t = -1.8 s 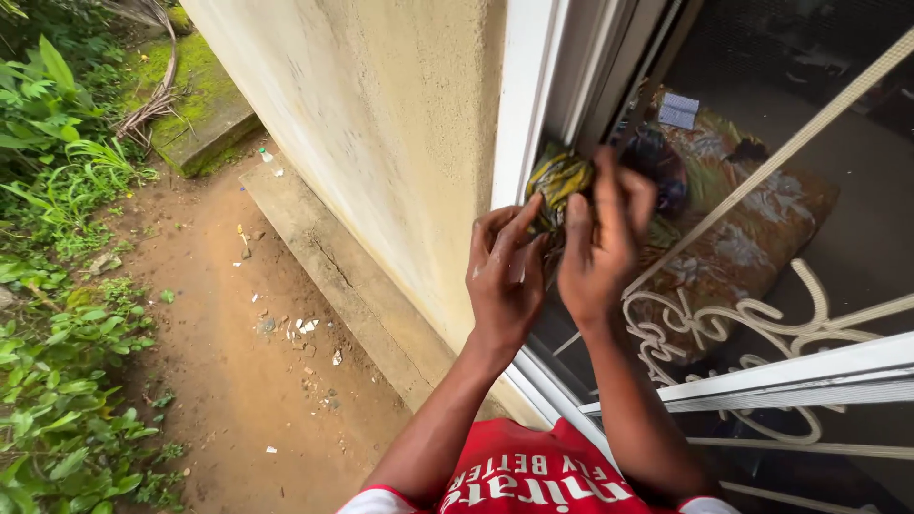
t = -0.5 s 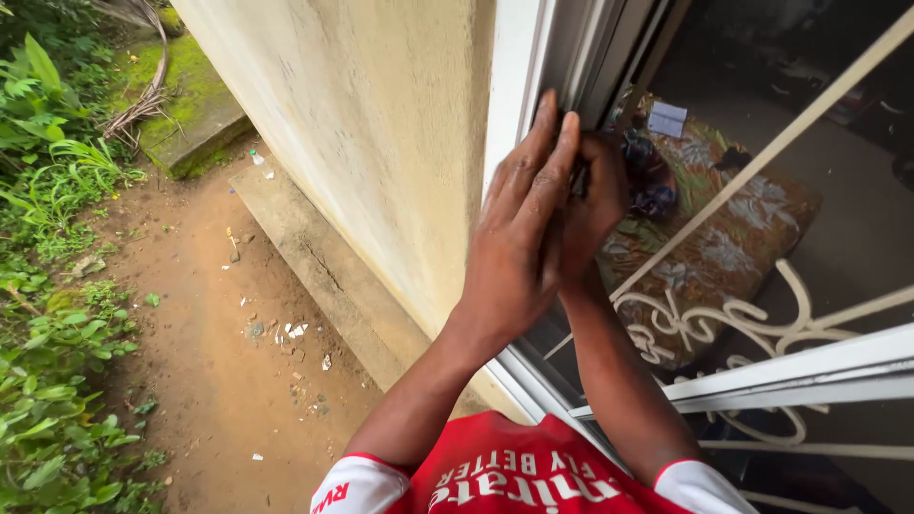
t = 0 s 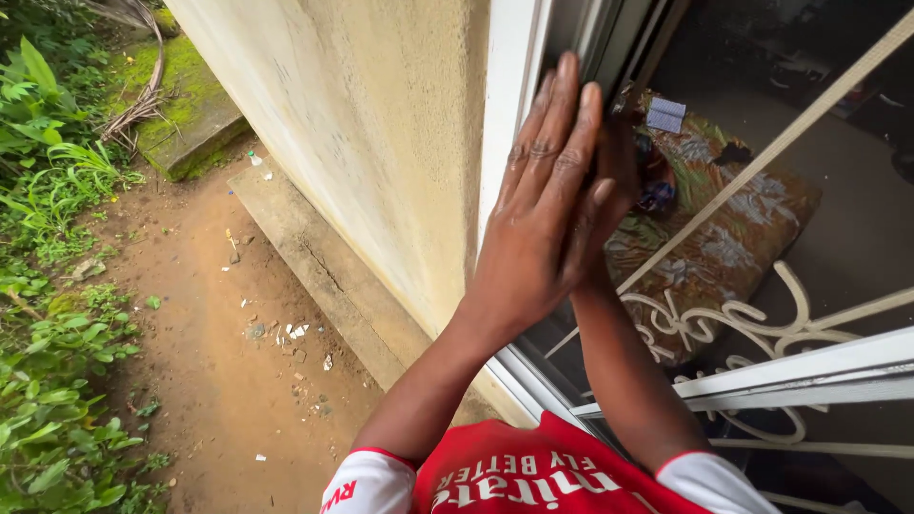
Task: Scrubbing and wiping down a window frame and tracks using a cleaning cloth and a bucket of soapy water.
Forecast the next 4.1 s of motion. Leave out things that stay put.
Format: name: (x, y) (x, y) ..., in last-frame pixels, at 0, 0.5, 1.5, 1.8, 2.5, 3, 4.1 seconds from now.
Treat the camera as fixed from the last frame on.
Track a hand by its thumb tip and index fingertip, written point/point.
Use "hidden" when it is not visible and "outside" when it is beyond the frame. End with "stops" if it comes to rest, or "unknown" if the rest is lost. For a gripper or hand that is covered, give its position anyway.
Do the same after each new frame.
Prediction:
yellow and dark patterned cleaning cloth: (582, 110) (587, 36) hidden hidden hidden hidden (564, 149)
left hand: (605, 179)/(591, 96) (555, 194)/(552, 134) (578, 215)/(552, 143) (569, 216)/(544, 146) (563, 209)/(540, 145) (563, 204)/(540, 146) (565, 213)/(543, 155)
right hand: (588, 137)/(583, 106) (615, 38)/(636, 20) (592, 98)/(591, 80) (611, 20)/(598, 22) (592, 60)/(577, 49) (588, 31)/(579, 48) (563, 153)/(567, 140)

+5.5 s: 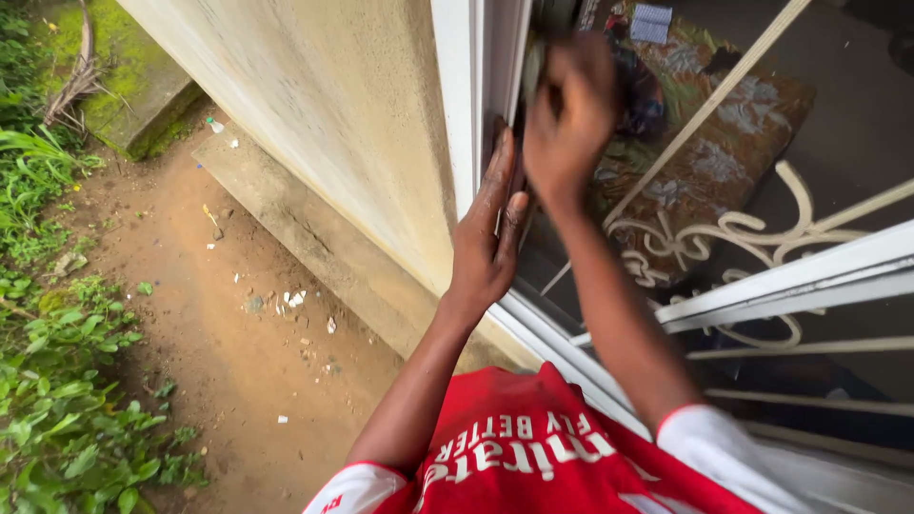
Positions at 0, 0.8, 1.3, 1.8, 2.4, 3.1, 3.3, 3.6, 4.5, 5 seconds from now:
yellow and dark patterned cleaning cloth: (537, 60) (535, 78) (503, 200) (507, 204) (543, 173) (514, 191) (527, 123) (535, 77) (531, 99) (539, 47)
left hand: (523, 192)/(507, 135) (515, 212)/(506, 164) (495, 200)/(495, 160) (502, 220)/(498, 182) (510, 239)/(505, 197) (505, 250)/(507, 220) (523, 214)/(519, 165) (518, 211)/(515, 161) (554, 180)/(548, 117) (509, 231)/(522, 163)
right hand: (540, 88)/(545, 67) (548, 104)/(545, 91) (515, 194)/(508, 186) (517, 196)/(513, 185) (540, 207)/(587, 151) (528, 215)/(518, 179) (552, 142)/(543, 90) (540, 153)/(532, 92) (586, 89)/(546, 52) (541, 137)/(534, 74)

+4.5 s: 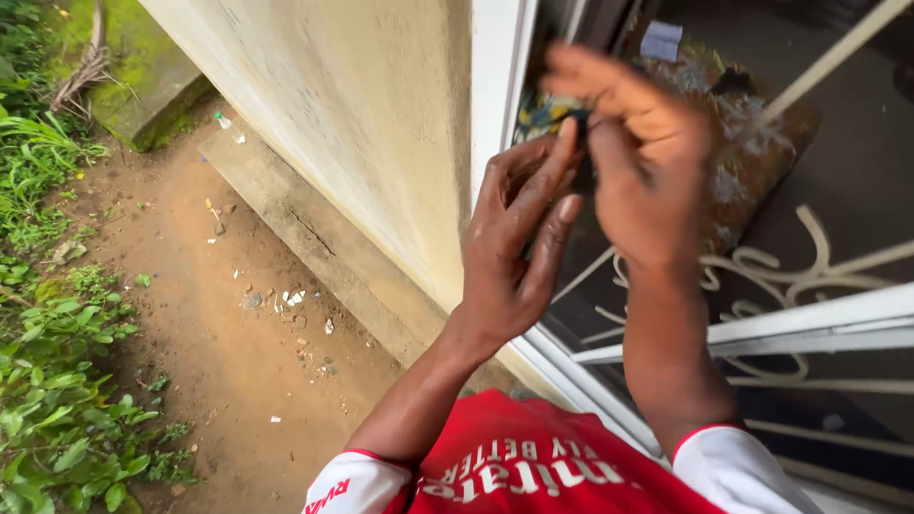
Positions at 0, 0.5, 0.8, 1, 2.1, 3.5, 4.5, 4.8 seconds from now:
yellow and dark patterned cleaning cloth: (550, 117) (559, 66) (532, 175) (545, 153) (523, 179) (536, 149) (517, 139) outside
left hand: (568, 196)/(565, 136) (520, 243)/(537, 177) (517, 252)/(521, 215) (531, 220)/(537, 176) (507, 247)/(517, 209) (500, 193)/(497, 164) (531, 185)/(532, 149) (557, 103)/(550, 38)
right hand: (604, 109)/(566, 72) (557, 153)/(554, 93) (542, 227)/(534, 180) (550, 182)/(545, 134) (538, 235)/(523, 188) (537, 184)/(549, 168) (551, 170)/(560, 142) (571, 64)/(590, 12)

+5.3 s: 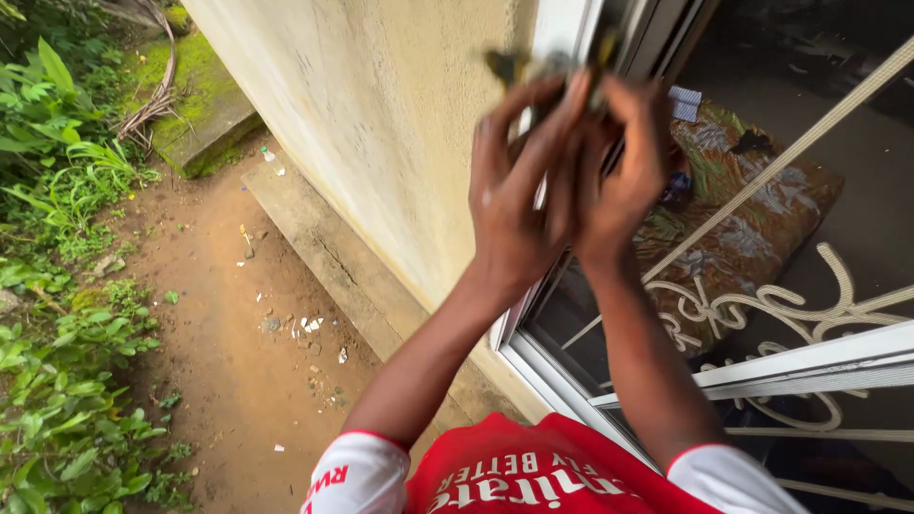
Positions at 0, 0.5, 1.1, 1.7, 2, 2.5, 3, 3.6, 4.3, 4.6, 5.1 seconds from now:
yellow and dark patterned cleaning cloth: (551, 69) (519, 149) (519, 221) (526, 132) (528, 164) (518, 224) (536, 93) (520, 167) (508, 243) (513, 266) (542, 203)
left hand: (565, 139)/(572, 95) (530, 199)/(529, 157) (514, 259)/(520, 231) (525, 187)/(540, 145) (524, 224)/(540, 183) (518, 268)/(529, 231) (534, 151)/(552, 115) (528, 215)/(540, 175) (513, 269)/(520, 250) (518, 297)/(522, 271) (539, 278)/(544, 225)
right hand: (583, 115)/(598, 83) (545, 186)/(551, 161) (534, 247)/(539, 233) (556, 161)/(562, 143) (555, 200)/(561, 181) (544, 252)/(544, 232) (571, 128)/(573, 106) (557, 195)/(558, 173) (533, 262)/(533, 256) (537, 283)/(536, 271) (542, 238)/(553, 219)

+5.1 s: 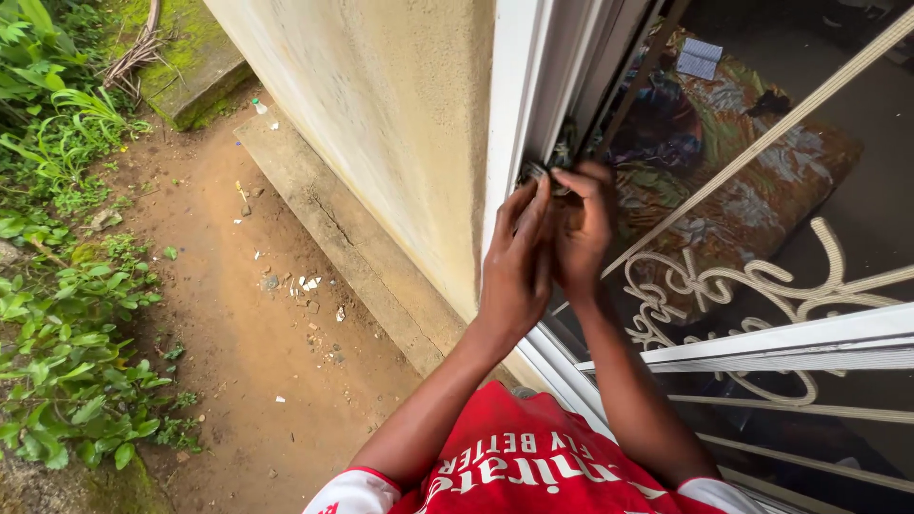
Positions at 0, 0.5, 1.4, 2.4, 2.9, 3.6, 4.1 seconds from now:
yellow and dark patterned cleaning cloth: (550, 164) (542, 178) (558, 162) (577, 109) (559, 175) (542, 198) (560, 118)
left hand: (541, 242)/(550, 185) (546, 235)/(527, 189) (572, 225)/(542, 169) (607, 187)/(562, 116) (581, 240)/(554, 184) (556, 251)/(539, 208) (585, 224)/(565, 165)
right hand: (548, 203)/(560, 183) (546, 204)/(570, 169) (572, 195)/(570, 162) (577, 133)/(599, 92) (555, 203)/(573, 173) (546, 225)/(553, 193) (567, 151)/(578, 112)

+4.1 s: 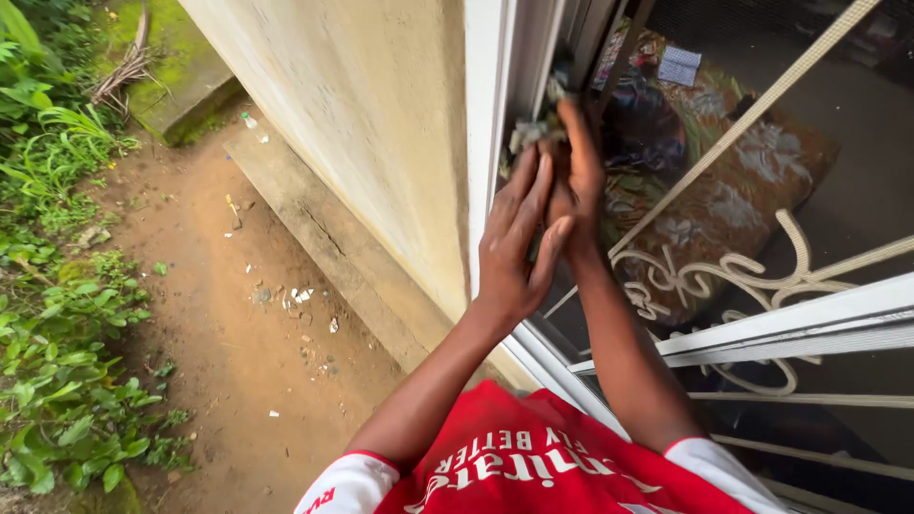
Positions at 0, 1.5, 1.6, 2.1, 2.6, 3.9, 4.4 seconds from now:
yellow and dark patterned cleaning cloth: (540, 123) (530, 180) (531, 165) (522, 219) (551, 172) (607, 29) (584, 140)
left hand: (566, 224)/(544, 167) (556, 246)/(526, 193) (559, 242)/(527, 187) (544, 264)/(516, 222) (564, 244)/(533, 189) (599, 194)/(568, 105) (542, 274)/(542, 214)
right hand: (549, 155)/(558, 118) (533, 197)/(541, 178) (536, 192)/(549, 168) (523, 228)/(531, 217) (547, 191)/(560, 174) (604, 81)/(620, 46) (579, 178)/(593, 148)

